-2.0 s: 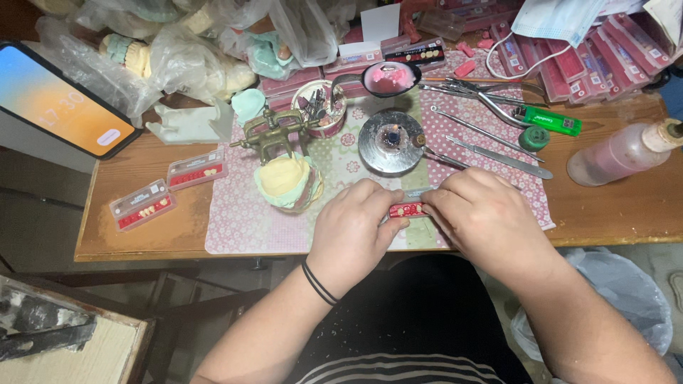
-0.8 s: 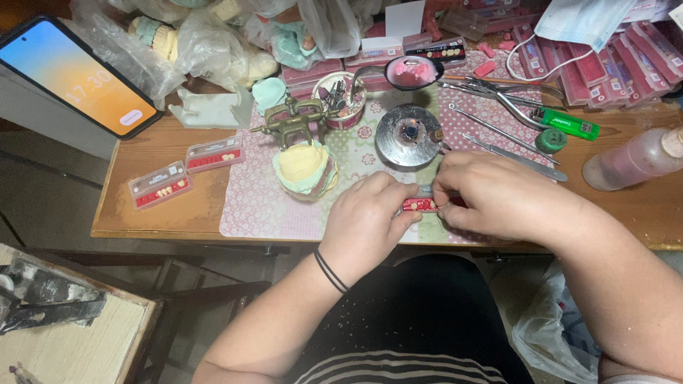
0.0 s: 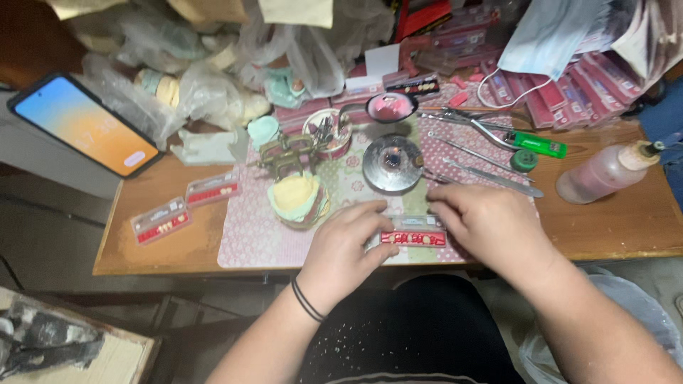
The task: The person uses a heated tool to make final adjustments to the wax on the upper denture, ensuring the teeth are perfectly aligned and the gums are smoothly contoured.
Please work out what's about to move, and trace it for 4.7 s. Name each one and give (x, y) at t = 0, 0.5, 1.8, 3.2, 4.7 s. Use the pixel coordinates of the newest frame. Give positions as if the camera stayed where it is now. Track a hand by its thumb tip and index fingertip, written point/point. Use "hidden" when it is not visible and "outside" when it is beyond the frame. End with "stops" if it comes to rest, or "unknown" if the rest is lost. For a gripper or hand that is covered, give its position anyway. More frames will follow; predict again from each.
clear tooth case with red insert: (413, 233) (410, 232) (440, 74) hidden hidden
black card of denture teeth: (412, 87) (412, 87) (412, 87) hidden (417, 70)
left hand: (395, 247)/(393, 229) (397, 239)/(393, 216) (381, 262)/(379, 249) (377, 259)/(374, 249) (378, 254)/(376, 247)
right hand: (440, 207)/(433, 200) (424, 230)/(431, 227) (478, 89)/(465, 81) (436, 97)/(425, 85) (441, 78)/(425, 59)

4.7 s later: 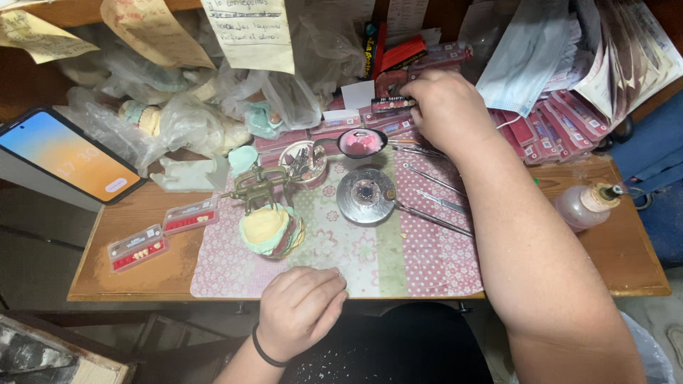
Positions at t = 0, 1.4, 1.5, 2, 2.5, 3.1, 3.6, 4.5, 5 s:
clear tooth case with red insert: hidden (386, 117) (386, 117) (401, 102) (405, 85) (376, 271) (365, 255) (388, 245) (388, 245)
clear tooth case with red insert: (190, 217) (190, 217) (190, 217) (190, 217) (190, 217) (190, 217) (190, 217) (188, 217) (189, 261)
left hand: (343, 292)/(342, 284) (338, 295)/(337, 286) (337, 296)/(336, 287) (340, 296)/(338, 285) (340, 295)/(339, 285) (360, 285)/(357, 260) (357, 271)/(351, 240) (189, 235)/(182, 227) (175, 281)/(185, 278)
right hand: (417, 111)/(402, 93) (415, 139)/(414, 127) (412, 142)/(417, 124) (420, 105)/(414, 89) (418, 97)/(422, 73) (382, 282)/(377, 260) (376, 247)/(378, 245) (373, 270)/(380, 261) (415, 270)/(421, 264)

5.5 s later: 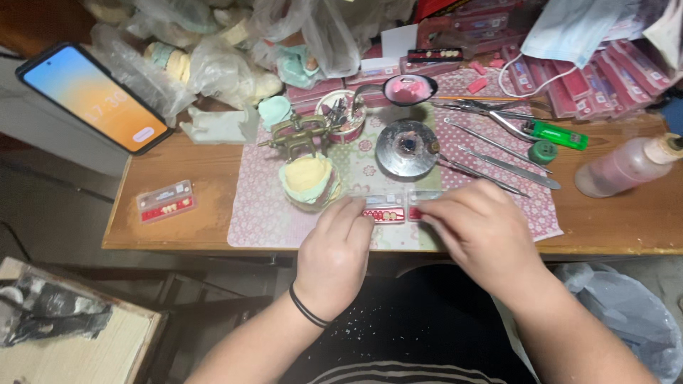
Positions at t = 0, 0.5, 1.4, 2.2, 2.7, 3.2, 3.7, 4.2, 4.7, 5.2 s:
clear tooth case with red insert: (429, 206) hidden hidden hidden (433, 209) (441, 207) (437, 209) (443, 208) hidden hidden
clear tooth case with red insert: (379, 209) (366, 210) (365, 212) (373, 207) (358, 208) (358, 208) (358, 208) (358, 208) (369, 208) (367, 208)
left hand: (359, 223)/(366, 224) (364, 224)/(362, 218) (361, 227)/(359, 220) (362, 221)/(361, 215) (424, 250)/(421, 231) (421, 250)/(420, 233) (422, 251)/(422, 232) (425, 251)/(422, 233) (379, 240)/(374, 218) (377, 241)/(374, 219)
right hand: (421, 220)/(419, 206) (383, 212)/(388, 213) (390, 223)/(393, 215) (402, 212)/(406, 195) (468, 220)/(469, 214) (472, 211)/(475, 211) (477, 217)/(475, 216) (487, 227)/(456, 214) (392, 209)/(390, 202) (384, 203)/(385, 203)

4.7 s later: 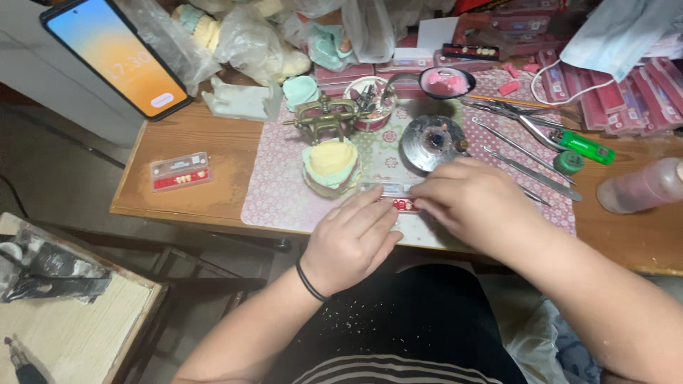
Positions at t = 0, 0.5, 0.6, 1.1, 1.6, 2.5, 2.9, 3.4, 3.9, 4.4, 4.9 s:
left hand: (401, 231)/(399, 209) (398, 232)/(398, 210) (398, 232)/(398, 210) (399, 232)/(397, 209) (398, 233)/(397, 210) (450, 227)/(454, 224) (441, 225)/(448, 224) (441, 223)/(449, 223) (444, 225)/(450, 225) (442, 223)/(441, 224) (450, 219)/(460, 216)
right hand: (416, 202)/(415, 194) (408, 195)/(408, 196) (414, 200)/(411, 201) (416, 210)/(421, 209) (412, 213)/(413, 206) (490, 226)/(493, 219) (491, 227)/(482, 214) (501, 221)/(497, 217) (495, 222)/(502, 213) (494, 213)/(501, 198) (498, 223)/(490, 215)

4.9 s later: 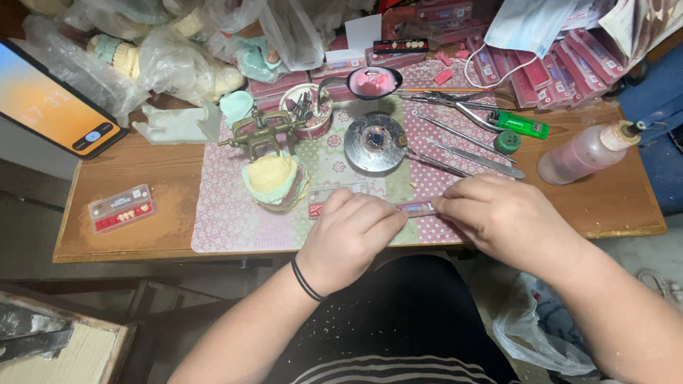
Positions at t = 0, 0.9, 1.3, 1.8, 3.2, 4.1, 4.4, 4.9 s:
clear tooth case with red insert: (415, 208) (430, 98) (404, 74) hidden hidden hidden hidden hidden
clear tooth case with red insert: (326, 204) (326, 204) (326, 204) (363, 235) hidden hidden hidden hidden
articulator with denture casts: (269, 161) (269, 161) (269, 161) (269, 161) (269, 161) (264, 191) (273, 215) (281, 212)
left hand: (394, 219)/(404, 215) (351, 249)/(349, 234) (321, 229)/(317, 214) (350, 248)/(344, 245) (322, 270)/(330, 256) (289, 226)/(251, 163) (280, 262)/(251, 173) (281, 263)/(262, 171)
right hand: (445, 214)/(436, 207) (460, 99)/(465, 104) (442, 84)/(439, 82) (374, 248)/(377, 242) (435, 244)/(434, 229) (382, 207)/(389, 213) (299, 251)/(310, 208) (307, 250)/(317, 207)

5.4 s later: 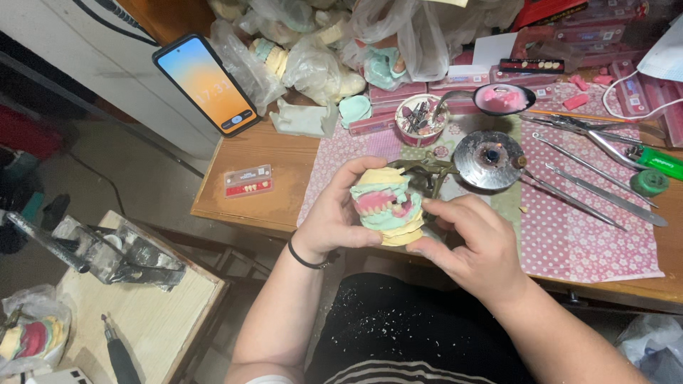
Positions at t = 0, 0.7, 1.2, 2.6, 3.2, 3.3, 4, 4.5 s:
articulator with denture casts: (394, 202) (376, 206) (378, 182) (420, 247) (421, 248) (424, 249) (419, 230) (401, 228)
plastic alcohol torch bottle: outside outside outside (507, 238) (507, 239) (515, 238) outside outside
left hand: (388, 247)/(385, 163) (380, 200)/(377, 163) (360, 150)/(358, 135) (446, 204)/(452, 171) (450, 206)/(458, 176) (451, 203)/(459, 182) (439, 180)/(446, 180) (430, 182)/(438, 175)
right hand: (411, 238)/(427, 200) (403, 245)/(410, 193) (453, 238)/(460, 201) (483, 260)/(520, 216) (486, 257)/(521, 216) (495, 259)/(528, 213) outside (626, 199)/(612, 191)

